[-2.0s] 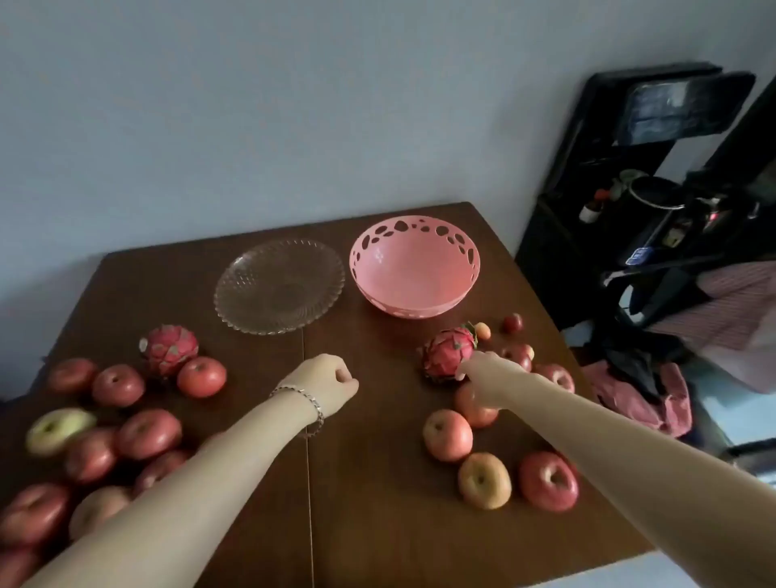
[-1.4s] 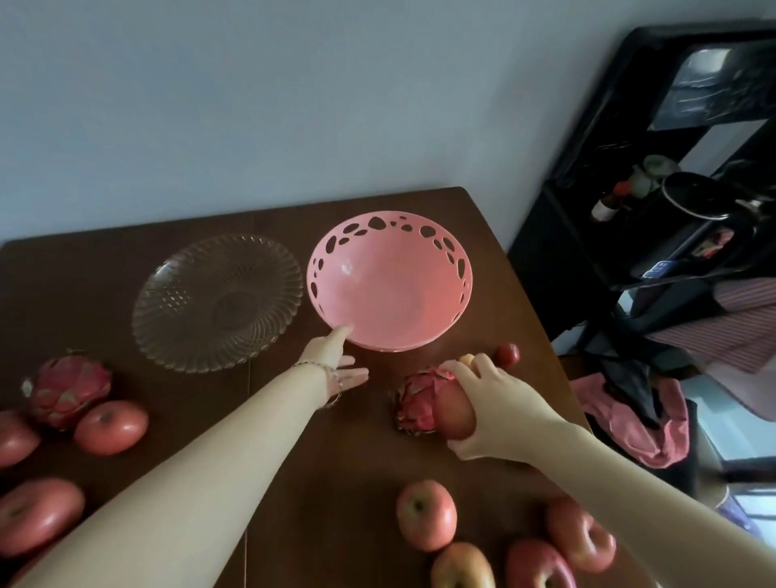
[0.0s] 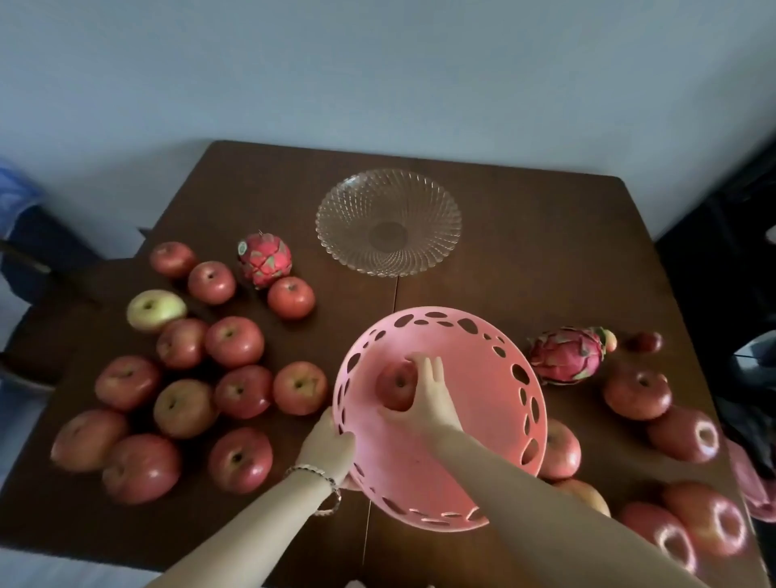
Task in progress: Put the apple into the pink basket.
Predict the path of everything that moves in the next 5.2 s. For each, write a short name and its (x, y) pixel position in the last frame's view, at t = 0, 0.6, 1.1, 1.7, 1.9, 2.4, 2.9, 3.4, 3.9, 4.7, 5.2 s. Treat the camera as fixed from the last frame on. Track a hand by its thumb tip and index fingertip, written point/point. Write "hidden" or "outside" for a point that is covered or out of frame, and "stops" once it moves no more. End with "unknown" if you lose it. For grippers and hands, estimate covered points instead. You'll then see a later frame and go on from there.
small red apple: (399, 383) (408, 388) (413, 377) stops
red-orange apple: (557, 450) (557, 450) (587, 360) (465, 381) stops
yellowish apple: (582, 500) (582, 500) (582, 500) (582, 500) (582, 500) (579, 477) (497, 461) (414, 440) (414, 433) (416, 431) (423, 428)
red apple: (657, 536) (657, 536) (657, 536) (657, 536) (657, 536) (657, 536) (637, 539) (508, 434) (452, 429) (458, 440) (458, 440)
left hand: (340, 444)/(352, 405) (421, 409)/(418, 359) (424, 399)/(401, 345) (429, 409)/(431, 357) (445, 425)/(448, 373) (580, 493)/(572, 438) (523, 462)/(502, 438) (434, 468)/(407, 425) (432, 451)/(374, 372) (430, 445)/(392, 360) (432, 436)/(410, 354)
right hand: (380, 409)/(402, 361) (561, 451)/(573, 407) (549, 376)/(601, 331) (472, 386)/(488, 336) (570, 490)/(570, 425) (543, 508)/(562, 421) (655, 572)/(600, 479) (500, 484)/(511, 404) (437, 456)/(482, 385) (456, 367)/(484, 379) (464, 372)/(482, 387)

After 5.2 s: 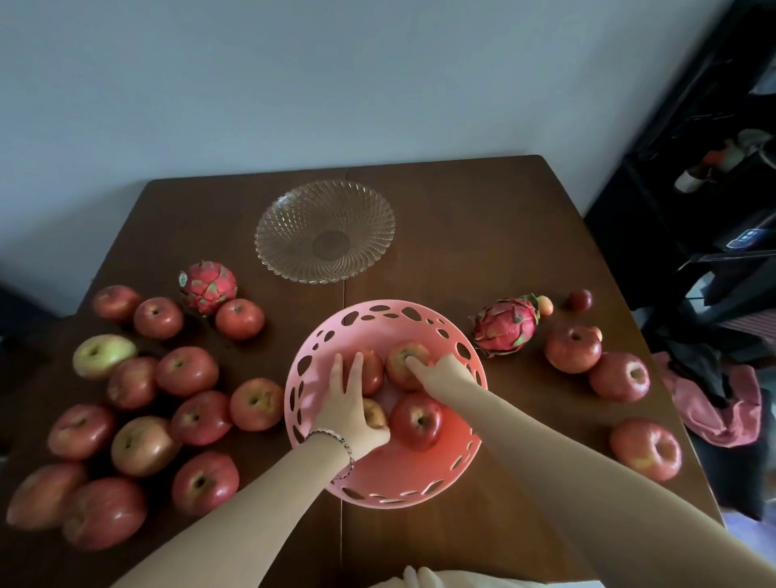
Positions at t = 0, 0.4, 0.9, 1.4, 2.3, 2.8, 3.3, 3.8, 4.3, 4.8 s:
yellowish apple: (370, 416) (362, 416) (352, 417) stops
pinkish red apple: (618, 377) (618, 374) (618, 370) (483, 395) (451, 383) stops
red apple: (572, 348) (572, 348) (572, 348) (572, 348) (565, 354) (498, 398) (445, 430) (440, 429) (395, 455) (396, 454)
left hand: (386, 424)/(356, 351) (406, 387)/(387, 340) (456, 389)/(457, 360) (501, 391)/(490, 368) (455, 376)/(434, 352) (453, 360)/(448, 347) (445, 393)/(441, 395) (463, 428)/(438, 365) (404, 491)/(401, 422) (418, 485)/(393, 435)
right hand: (409, 357)/(432, 369) (572, 358)/(591, 318) (586, 394)/(620, 346) (490, 442)/(495, 345) (542, 372)/(560, 319) (468, 434)/(500, 363) (424, 462)/(441, 392) (423, 475)/(452, 411) (479, 450)/(476, 397) (616, 458)/(625, 411)

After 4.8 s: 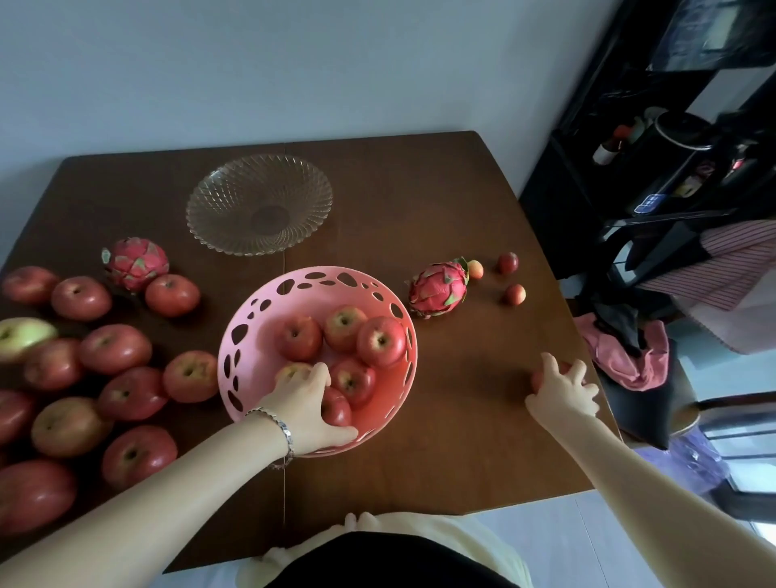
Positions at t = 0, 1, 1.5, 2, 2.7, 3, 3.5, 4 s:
large red-yellow apple: (552, 381) (360, 391) (357, 396) (361, 391) (366, 385) stops
red-orange apple with yellow top: (192, 376) (192, 376) (192, 376) (192, 376) (187, 318) (253, 349) (253, 397) (263, 399)
deep red apple: (133, 393) (133, 393) (133, 393) (139, 392) (147, 391) (138, 378) (181, 361) (251, 342)
left hand: (352, 432)/(328, 390) (345, 424)/(346, 362) (348, 423)/(347, 364) (136, 377)/(145, 361) (156, 408)/(150, 360) (155, 394)/(137, 347) (199, 385)/(180, 322) (251, 377)/(247, 287)
right hand: (536, 397)/(545, 357) (355, 421)/(362, 348) (356, 425)/(354, 359) (160, 354)/(159, 332) (157, 346)/(200, 285) (219, 378)/(257, 318) (235, 380)/(257, 365) (234, 333)/(248, 329)

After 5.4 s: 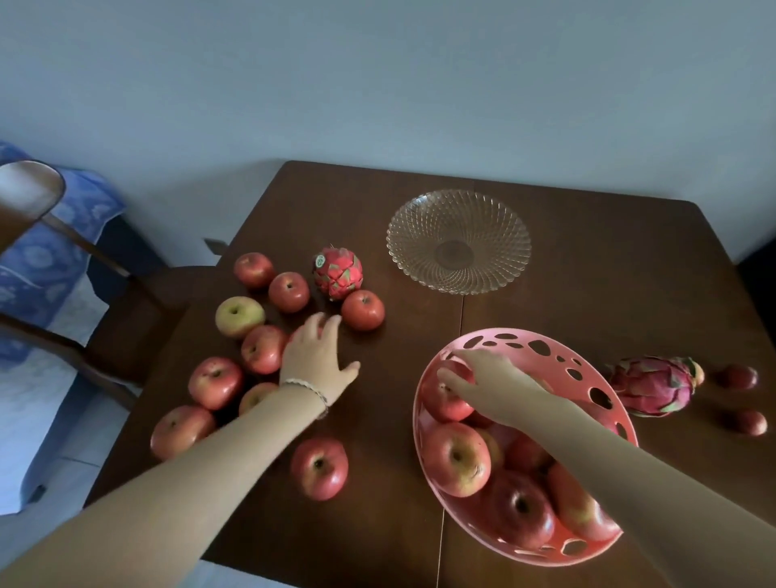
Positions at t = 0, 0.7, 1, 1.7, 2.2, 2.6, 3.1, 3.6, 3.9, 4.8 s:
bright red apple: (363, 310) (366, 315) (477, 285) (490, 357) (496, 359) (502, 361) (509, 363) (536, 350) (521, 360) (500, 362)
large red apple: hidden (318, 350) (375, 332) (418, 348) (510, 348) (528, 350) (617, 364) (622, 382) (617, 381) (568, 362)
left hand: (359, 357)/(337, 313) (329, 372)/(330, 314) (391, 361)/(383, 299) (431, 386)/(427, 312) (513, 383)/(514, 280) (527, 395)/(514, 290) (515, 382)/(515, 327) (559, 350)/(539, 324) (538, 391)/(540, 347) (497, 384)/(525, 336)
right hand: (440, 368)/(449, 348) (348, 332)/(371, 295) (457, 270)/(477, 256) (488, 312)/(511, 352) (511, 289)/(493, 338) (523, 329)/(511, 340) (627, 339)/(600, 346) (631, 356)/(604, 362) (625, 356)/(605, 363) (581, 337)/(582, 343)

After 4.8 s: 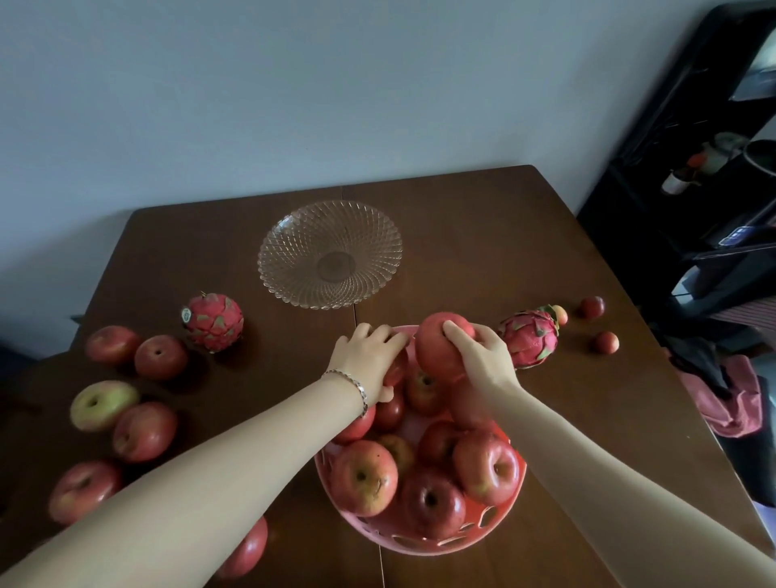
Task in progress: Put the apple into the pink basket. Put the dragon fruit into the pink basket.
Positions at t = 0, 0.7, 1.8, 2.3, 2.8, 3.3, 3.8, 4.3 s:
dragon fruit: (529, 337) (529, 337) (435, 364) (401, 418) (428, 410) stops
small yellow-orange plum: (559, 315) (559, 315) (559, 315) (559, 315) (559, 315) (565, 315) (558, 311) (428, 334)
small dark red plum: (592, 307) (592, 307) (592, 307) (592, 307) (592, 307) (592, 307) (589, 308) (547, 327)
small red-orange plum: (606, 343) (606, 343) (606, 343) (606, 343) (611, 340) (614, 318) hidden hidden
left hand: (392, 387)/(406, 331) (404, 379)/(400, 328) (366, 385)/(346, 359) (360, 381)/(348, 354) (550, 314)/(550, 315) (565, 322)/(569, 300) (575, 308)/(553, 303) (436, 349)/(433, 327)
right hand: (446, 320)/(454, 323) (411, 374)/(445, 319) (420, 418)/(422, 316) (387, 451)/(384, 369) (615, 342)/(614, 323) (615, 321)/(619, 306) (577, 309)/(578, 307) (521, 336)/(527, 333)

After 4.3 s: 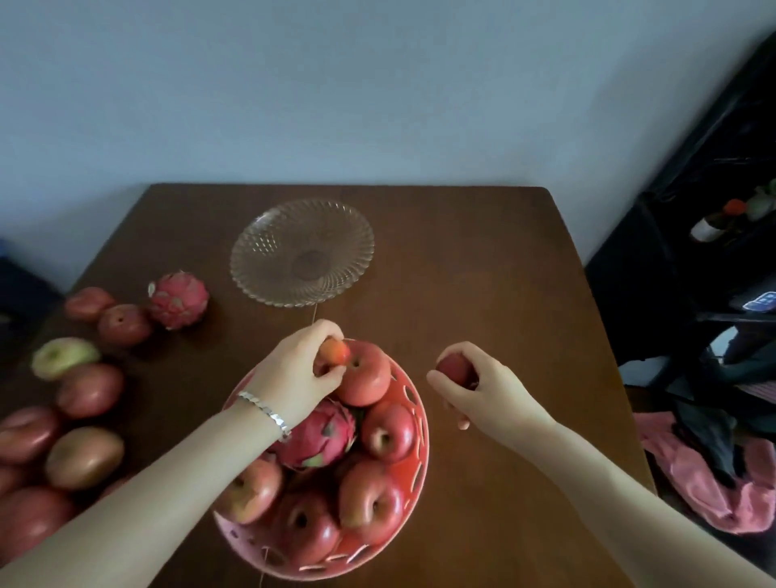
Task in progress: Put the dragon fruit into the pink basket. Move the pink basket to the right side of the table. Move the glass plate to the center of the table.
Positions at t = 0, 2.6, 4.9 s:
pink basket: (321, 461) (407, 334) (443, 257)
glass plate: (302, 252) (302, 252) (266, 458)
small yellow-orange plum: (333, 352) (373, 230) (373, 230)
small dark red plum: (455, 369) (395, 251) (395, 251)
left hand: (341, 368)/(343, 345) (340, 264)/(338, 290) (223, 496)/(228, 487)
right hand: (426, 372)/(436, 371) (461, 272)/(471, 297) (276, 434)/(255, 433)

